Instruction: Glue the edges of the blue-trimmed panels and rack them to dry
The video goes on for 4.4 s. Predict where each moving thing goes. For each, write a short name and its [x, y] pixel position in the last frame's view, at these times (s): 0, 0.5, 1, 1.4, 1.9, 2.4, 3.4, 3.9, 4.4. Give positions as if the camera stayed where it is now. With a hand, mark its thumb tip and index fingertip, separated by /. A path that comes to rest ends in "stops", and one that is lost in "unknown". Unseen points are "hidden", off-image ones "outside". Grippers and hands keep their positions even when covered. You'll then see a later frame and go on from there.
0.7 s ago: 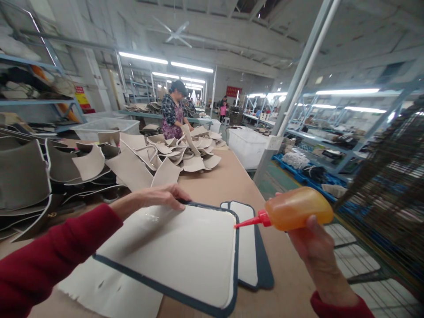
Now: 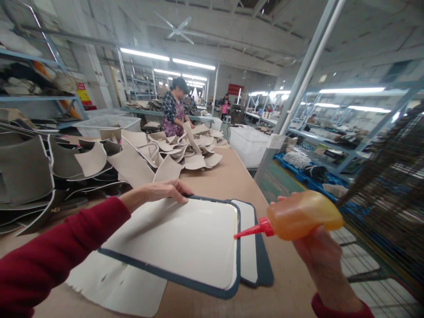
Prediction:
blue-trimmed white panel: [179, 240] [179, 236] [178, 232] [177, 228] [181, 224] [189, 225] [190, 228] [191, 228] [194, 227]
glue bottle with red nozzle: [301, 216] [301, 219] [300, 222] [299, 224] [298, 224] [296, 220] [280, 218] [275, 220] [273, 222]
left hand: [187, 203]/[196, 207] [188, 202]/[194, 205] [187, 201]/[195, 202] [183, 199]/[192, 199] [183, 195]/[191, 192] [189, 197]/[194, 193] [192, 196]/[193, 194] stops
right hand: [319, 221]/[300, 196] [318, 226]/[296, 198] [316, 230]/[294, 200] [315, 232]/[297, 203] [308, 231]/[308, 209] [301, 225]/[306, 207] [285, 222]/[288, 205] [279, 223]/[282, 205] [276, 227]/[279, 205]

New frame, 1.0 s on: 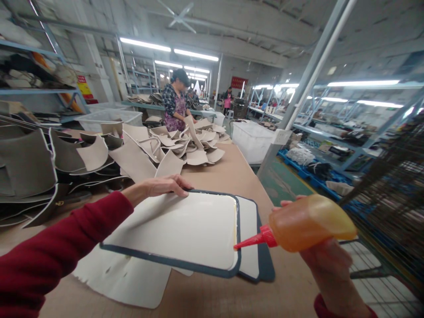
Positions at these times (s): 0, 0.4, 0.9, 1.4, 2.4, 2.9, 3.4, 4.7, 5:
blue-trimmed white panel: [180, 230] [178, 225] [183, 220] [191, 222] [192, 225] [193, 224] [196, 223] [199, 215] [199, 212]
glue bottle with red nozzle: [309, 223] [307, 225] [307, 225] [304, 221] [287, 218] [282, 220] [278, 222] [271, 228] [271, 229]
left hand: [189, 198]/[197, 199] [185, 196]/[194, 195] [185, 192]/[193, 188] [191, 193]/[196, 190] [194, 193]/[195, 190] [195, 192]/[197, 189] [194, 191]/[195, 188] [194, 187]/[197, 187] [192, 186]/[196, 185]
right hand: [327, 233]/[302, 200] [325, 235]/[304, 203] [317, 234]/[318, 210] [310, 227]/[316, 208] [292, 223]/[295, 204] [285, 223]/[289, 204] [282, 228]/[285, 204] [277, 238]/[276, 208] [275, 240]/[271, 211]

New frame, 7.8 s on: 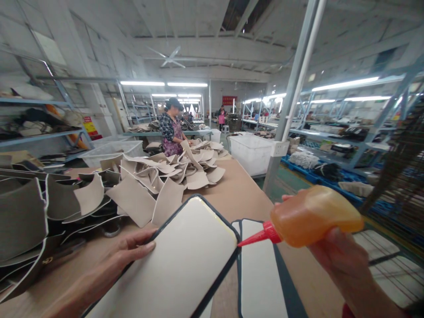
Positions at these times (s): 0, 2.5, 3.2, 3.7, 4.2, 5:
blue-trimmed white panel: [176, 269] [195, 273] [182, 269] outside outside [149, 315]
glue bottle with red nozzle: [313, 216] hidden [331, 220] [306, 204] [303, 211] [315, 254]
left hand: [158, 243]/[170, 230] [193, 226]/[197, 219] [176, 237]/[184, 227] [160, 267]/[173, 255] [158, 271]/[169, 266] [154, 258]/[172, 248]

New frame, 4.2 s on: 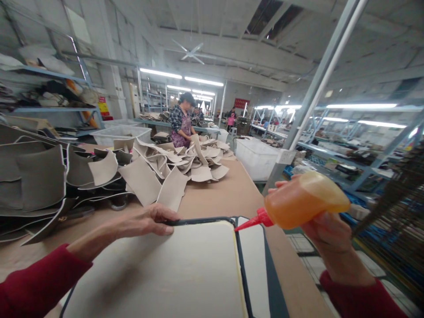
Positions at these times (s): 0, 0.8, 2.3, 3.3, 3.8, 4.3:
blue-trimmed white panel: [169, 278] [164, 263] [212, 237] [203, 234] [205, 245] [196, 226]
glue bottle with red nozzle: [304, 201] [307, 238] [280, 241] [297, 241] [273, 215] [272, 231]
left hand: [175, 232]/[181, 231] [171, 222]/[184, 219] [190, 234]/[191, 225] [194, 210]/[194, 204] [200, 212]/[203, 206] [184, 205]/[184, 198]
right hand: [317, 208]/[299, 179] [335, 247]/[300, 207] [292, 236]/[281, 233] [309, 239]/[298, 228] [275, 216]/[281, 206] [276, 230]/[270, 224]

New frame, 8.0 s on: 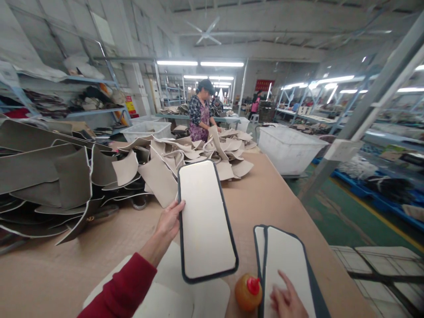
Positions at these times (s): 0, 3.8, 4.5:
blue-trimmed white panel: [204, 219] outside outside
left hand: [186, 203]/[187, 199] [375, 256]/[376, 257] [363, 253]/[363, 253]
right hand: [272, 279]/[276, 271] outside outside

